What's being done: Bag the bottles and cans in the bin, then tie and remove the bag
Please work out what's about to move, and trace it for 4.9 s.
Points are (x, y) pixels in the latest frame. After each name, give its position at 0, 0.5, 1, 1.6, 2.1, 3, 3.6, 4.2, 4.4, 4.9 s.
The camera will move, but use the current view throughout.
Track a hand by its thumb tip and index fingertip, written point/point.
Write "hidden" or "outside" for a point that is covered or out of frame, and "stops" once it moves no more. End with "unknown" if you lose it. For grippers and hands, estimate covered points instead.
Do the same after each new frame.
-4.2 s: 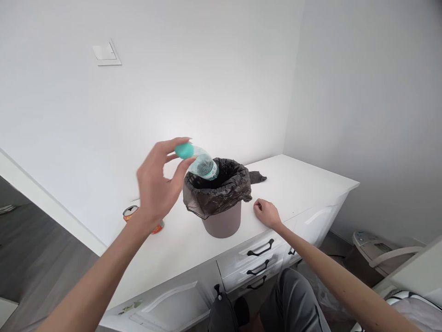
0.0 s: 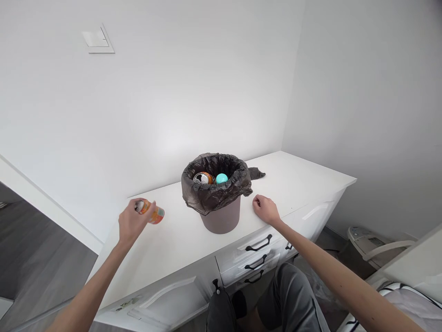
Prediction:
orange soda can: (151, 212) (203, 157) (212, 169) stops
black trash bag with recyclables: (216, 191) (216, 191) (216, 191) (216, 191) (216, 191) (216, 191) (216, 191) (216, 191) (216, 191) (209, 174)
left hand: (156, 204)/(147, 204) (208, 151)/(195, 143) (167, 171)/(160, 158) (171, 222)/(163, 215) (170, 223)/(163, 216) (171, 222)/(165, 215) (170, 223)/(164, 215) (175, 220)/(177, 214) (173, 191)/(182, 194) (163, 153)/(154, 145)
right hand: (257, 203)/(256, 206) (257, 203)/(256, 206) (258, 202)/(256, 205) (256, 203)/(255, 206) (256, 204)/(255, 207) (257, 203)/(256, 206) (256, 202)/(255, 206) (247, 190)/(246, 191) (245, 167)/(242, 174) (253, 135)/(251, 123)

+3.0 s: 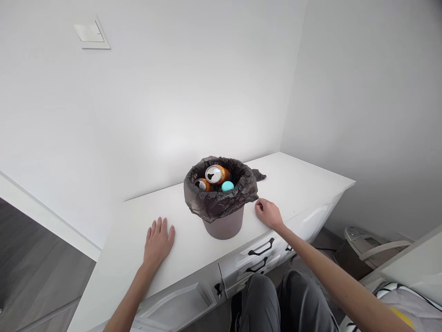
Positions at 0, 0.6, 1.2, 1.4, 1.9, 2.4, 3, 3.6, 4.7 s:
black trash bag with recyclables: (220, 198) (220, 198) (220, 198) (220, 198) (217, 183) (217, 164) (215, 167) (211, 168) (207, 173)
left hand: (172, 228)/(165, 220) (171, 229)/(165, 220) (178, 227)/(179, 220) (176, 197)/(185, 200) (166, 159)/(156, 149) (142, 163)/(131, 155) (192, 173)/(193, 172) (184, 129)/(187, 142) (214, 156)/(216, 151)
right hand: (260, 207)/(259, 210) (259, 206)/(259, 210) (252, 195)/(250, 196) (250, 172)/(247, 179) (262, 141)/(260, 128) (286, 144)/(292, 141) (240, 174)/(237, 164) (222, 134)/(222, 140) unknown

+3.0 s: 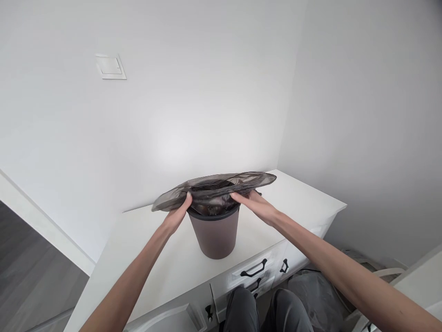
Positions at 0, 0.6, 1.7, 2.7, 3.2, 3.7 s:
black trash bag with recyclables: (213, 192) (209, 195) (205, 207) (213, 200) (209, 200) (208, 199)
left hand: (192, 195)/(193, 193) (187, 159)/(189, 171) (211, 189)/(213, 183) (205, 190)/(208, 200) (208, 175)/(212, 179) (203, 177)/(204, 183)
right hand: (235, 199)/(233, 188) (221, 161)/(220, 166) unknown

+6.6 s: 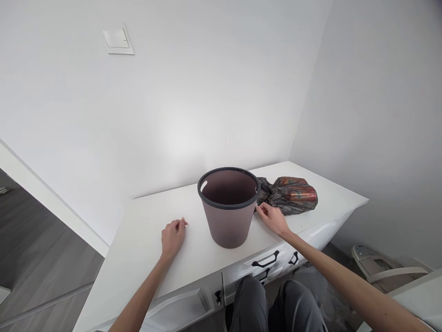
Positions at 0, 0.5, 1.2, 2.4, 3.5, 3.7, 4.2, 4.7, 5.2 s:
left hand: (184, 220)/(187, 228) (185, 220)/(188, 229) (185, 219)/(188, 228) (187, 220)/(189, 229) (191, 224)/(192, 233) stops
right hand: (259, 207)/(262, 214) (250, 215)/(252, 222) (252, 214)/(254, 222) stops

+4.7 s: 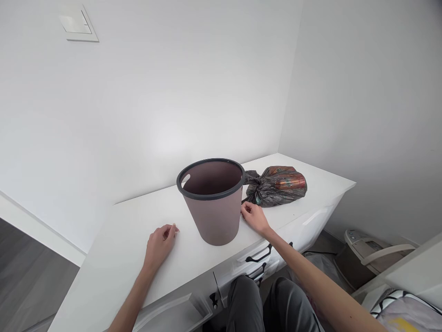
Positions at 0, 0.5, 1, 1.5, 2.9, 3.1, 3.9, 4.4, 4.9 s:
spare empty black trash bag: (250, 175) (250, 175) (250, 175) (250, 175) (250, 175) (250, 175) (232, 181) (237, 204) hidden
left hand: (176, 225)/(178, 235) (177, 225)/(178, 234) (176, 225)/(178, 235) (176, 225)/(178, 235) (178, 225)/(179, 235) (177, 226)/(179, 235) (176, 226)/(178, 237) (176, 232)/(180, 242) (200, 265)/(203, 266)
right hand: (241, 207)/(244, 215) (241, 207)/(245, 215) (241, 206)/(245, 215) (241, 206)/(245, 215) (229, 207)/(229, 213) (228, 201)/(227, 198) (228, 200)/(228, 190) (232, 220)/(229, 211) (261, 286)/(244, 273)

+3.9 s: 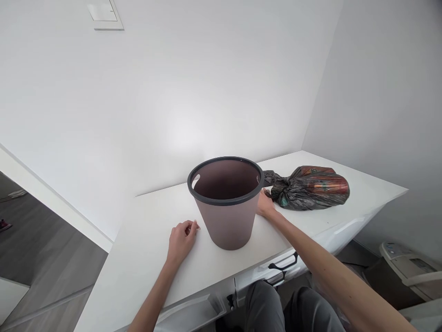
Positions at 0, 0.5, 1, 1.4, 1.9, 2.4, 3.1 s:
spare empty black trash bag: (268, 179) (266, 195) outside hidden hidden hidden hidden
left hand: (197, 222)/(198, 233) (198, 229)/(201, 239) (232, 273)/(232, 272) (264, 283)/(251, 297) (253, 282)/(233, 306) (204, 259)/(205, 269) unknown
right hand: (248, 198)/(248, 187) (255, 220)/(251, 210) (317, 314)/(287, 289) (401, 320)/(343, 273) (393, 311)/(347, 300) outside/(375, 243) unknown

